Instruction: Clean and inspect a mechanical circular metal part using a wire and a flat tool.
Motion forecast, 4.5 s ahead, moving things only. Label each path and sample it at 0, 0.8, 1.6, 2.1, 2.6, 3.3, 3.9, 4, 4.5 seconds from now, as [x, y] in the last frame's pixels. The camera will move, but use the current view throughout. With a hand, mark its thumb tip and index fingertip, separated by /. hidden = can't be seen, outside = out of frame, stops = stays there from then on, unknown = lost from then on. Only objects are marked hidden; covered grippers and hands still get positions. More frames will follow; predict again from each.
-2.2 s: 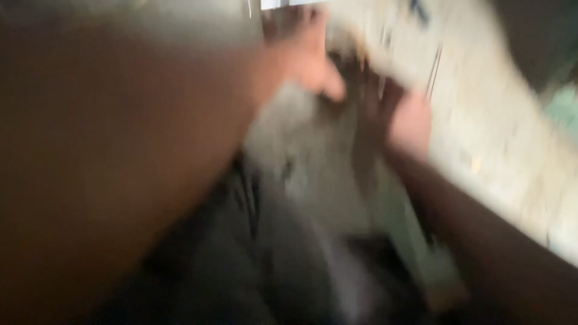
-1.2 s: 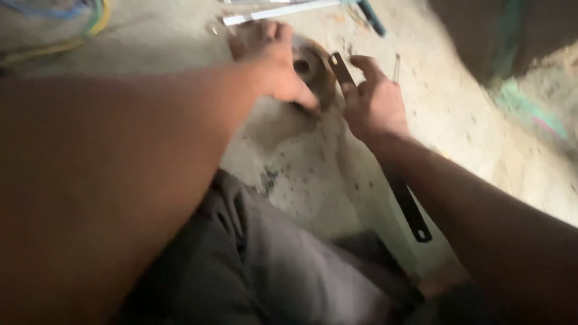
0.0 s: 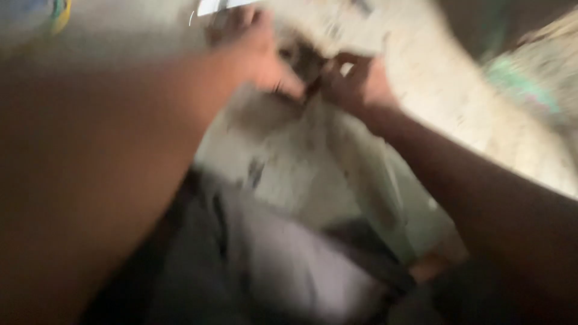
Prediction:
round metal motor end cover: [289, 60] [294, 70] [291, 69] [294, 72] [309, 58] [299, 68] [304, 72] [303, 70] [302, 62]
flat dark hacksaw blade: [366, 144] [380, 165] [372, 172] [369, 175] [382, 165] [408, 162] [375, 182] [366, 172] [336, 143]
left hand: [306, 97]/[266, 12] [305, 108]/[272, 10] [303, 103]/[268, 7] [305, 107]/[270, 12] [310, 108]/[274, 19] [317, 108]/[277, 29] [303, 82]/[266, 55] [283, 57]/[266, 61] [296, 59]/[304, 67]
right hand: [328, 93]/[334, 91] [336, 92]/[341, 91] [326, 93]/[335, 92] [329, 86]/[337, 83] [335, 72]/[330, 79] [397, 73]/[382, 85] [353, 114]/[356, 79] [339, 98]/[340, 67] [328, 52]/[321, 35]

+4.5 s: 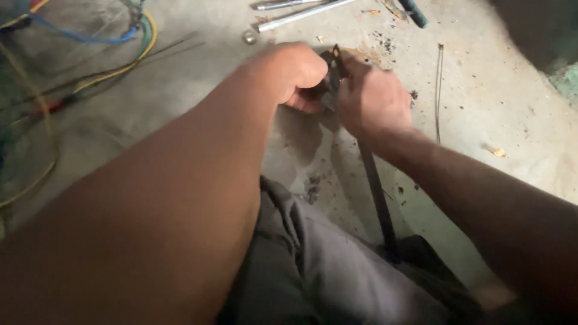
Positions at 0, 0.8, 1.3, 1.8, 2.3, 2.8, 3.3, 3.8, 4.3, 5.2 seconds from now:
round metal motor end cover: [331, 79] [334, 85] [345, 83] [346, 78] [350, 80] [349, 83] [344, 77] [354, 79] [347, 83] [332, 82]
flat dark hacksaw blade: [366, 155] [370, 155] [392, 147] [393, 135] [403, 128] [400, 136] [389, 133] [396, 127] [387, 134] [379, 153]
left hand: [324, 77]/[332, 84] [326, 74]/[336, 82] [325, 80]/[332, 85] [329, 79]/[336, 84] [334, 84]/[339, 89] [334, 79]/[337, 81] [331, 82]/[337, 84] [324, 71]/[334, 77] [326, 73]/[332, 79] [326, 78]/[330, 87]
right hand: [356, 69]/[348, 54] [347, 77]/[349, 57] [359, 87]/[352, 71] [361, 78]/[370, 85] [392, 127]/[384, 101] [357, 82]/[358, 72] [350, 78]/[369, 81] [362, 67]/[356, 50] [358, 70]/[353, 53] [344, 86]/[340, 57]

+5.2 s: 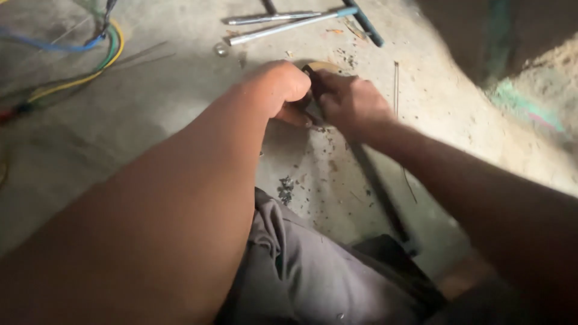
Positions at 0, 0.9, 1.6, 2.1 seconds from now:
round metal motor end cover: [316, 92] [329, 88] [341, 95] [343, 87]
flat dark hacksaw blade: [361, 161] [356, 165] [366, 162] [373, 153]
left hand: [310, 89]/[314, 97] [306, 85]/[313, 91] [319, 88]/[320, 96] [336, 68]/[334, 66]
right hand: [328, 97]/[324, 70] [311, 93]/[320, 66] [347, 88]/[351, 80] [377, 102]/[371, 98]

